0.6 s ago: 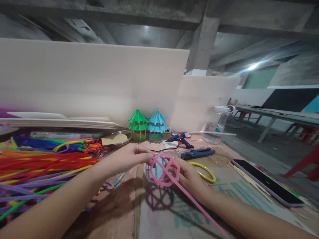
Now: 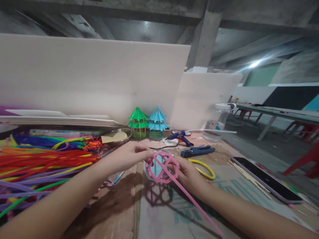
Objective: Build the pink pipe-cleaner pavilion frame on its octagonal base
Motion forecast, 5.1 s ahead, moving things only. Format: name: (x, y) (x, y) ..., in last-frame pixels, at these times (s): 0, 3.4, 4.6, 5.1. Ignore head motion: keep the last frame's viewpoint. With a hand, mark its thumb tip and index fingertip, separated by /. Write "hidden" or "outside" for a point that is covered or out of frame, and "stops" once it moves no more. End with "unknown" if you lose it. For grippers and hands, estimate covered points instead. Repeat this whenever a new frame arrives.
pink pipe-cleaner pavilion frame on octagonal base: (161, 167) (155, 173) hidden (156, 171)
scissors with red and yellow handles: (198, 170) (198, 170) (198, 170) (192, 173)
left hand: (154, 154)/(154, 161) (146, 137)/(142, 138) (147, 139)/(144, 137) (146, 135)/(142, 132)
right hand: (167, 164)/(163, 169) (161, 167)/(152, 166) unknown

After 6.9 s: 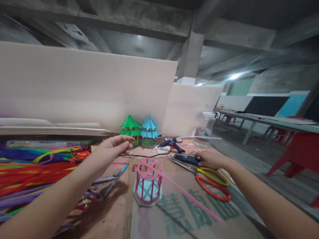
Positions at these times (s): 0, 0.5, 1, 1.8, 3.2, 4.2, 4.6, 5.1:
blue hot glue gun: (171, 143) (171, 143) (171, 143) (171, 143) (171, 143) (181, 136) (185, 138) (188, 141)
left hand: (135, 146)/(133, 142) (135, 147)/(133, 143) (129, 144)/(129, 142) (135, 147)/(133, 142) (140, 156)/(141, 157) (140, 158)/(141, 158) (143, 159)/(142, 160) (146, 154)/(147, 157)

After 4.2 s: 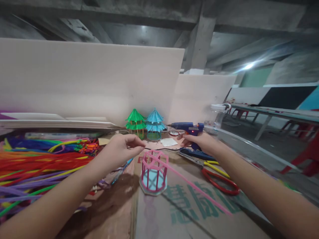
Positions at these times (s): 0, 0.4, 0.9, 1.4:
blue hot glue gun: (186, 128) (190, 129) (193, 132) (190, 132)
left hand: (145, 150)/(145, 150) (147, 151)/(146, 152) (150, 146)/(151, 149) (154, 157)/(155, 160)
right hand: (180, 137)/(179, 140) (183, 139)/(181, 140) (186, 138)/(183, 148) (184, 138)/(184, 148)

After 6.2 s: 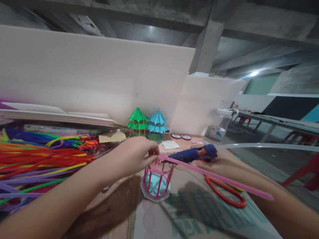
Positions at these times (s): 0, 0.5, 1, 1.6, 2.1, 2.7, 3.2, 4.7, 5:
pink pipe-cleaner pavilion frame on octagonal base: (157, 179) (156, 178) (156, 175) (157, 174) (157, 170) stops
blue hot glue gun: hidden (199, 136) (186, 137) (179, 138) (183, 139) stops
left hand: (155, 156)/(155, 158) (154, 156)/(156, 158) (140, 176)/(146, 143) (156, 196)/(159, 161) (156, 185)/(156, 159) (157, 184)/(156, 158) (157, 184)/(156, 158) (157, 183)/(157, 158) (157, 183)/(158, 156)

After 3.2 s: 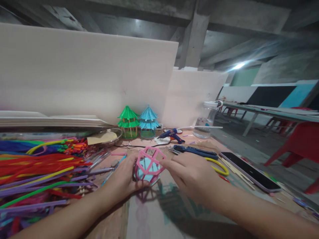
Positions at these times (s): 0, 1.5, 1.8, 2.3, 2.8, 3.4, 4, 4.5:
pink pipe-cleaner pavilion frame on octagonal base: (149, 166) (148, 166) (148, 166) (151, 175) (152, 175) (157, 180) (155, 174) (148, 163)
left hand: (149, 180)/(147, 155) (149, 179)/(148, 155) (149, 179)/(149, 154) (148, 178)/(151, 160) (147, 177)/(149, 159) (147, 177)/(152, 161) (150, 177)/(152, 158) (150, 175)/(148, 153)
right hand: (169, 165)/(161, 166) (169, 163)/(161, 163) (167, 164)/(161, 164) (162, 166)/(161, 166) (162, 175)/(158, 166) (163, 191)/(158, 195) (160, 165)/(159, 158) (176, 134)/(181, 139)

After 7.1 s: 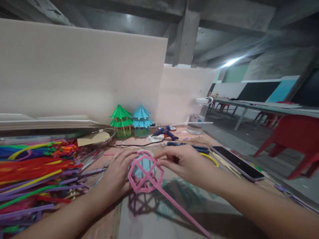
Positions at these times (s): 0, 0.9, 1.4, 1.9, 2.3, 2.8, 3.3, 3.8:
pink pipe-cleaner pavilion frame on octagonal base: (145, 171) (140, 161) (140, 161) (142, 161) (144, 168) (147, 174) (147, 174) (149, 171)
right hand: (156, 162)/(152, 160) (203, 108)/(203, 108) (182, 133)/(178, 132) (157, 176)/(157, 162) (157, 171)/(148, 167) (155, 180)/(153, 183) (156, 181)/(152, 185) (166, 157)/(160, 156)

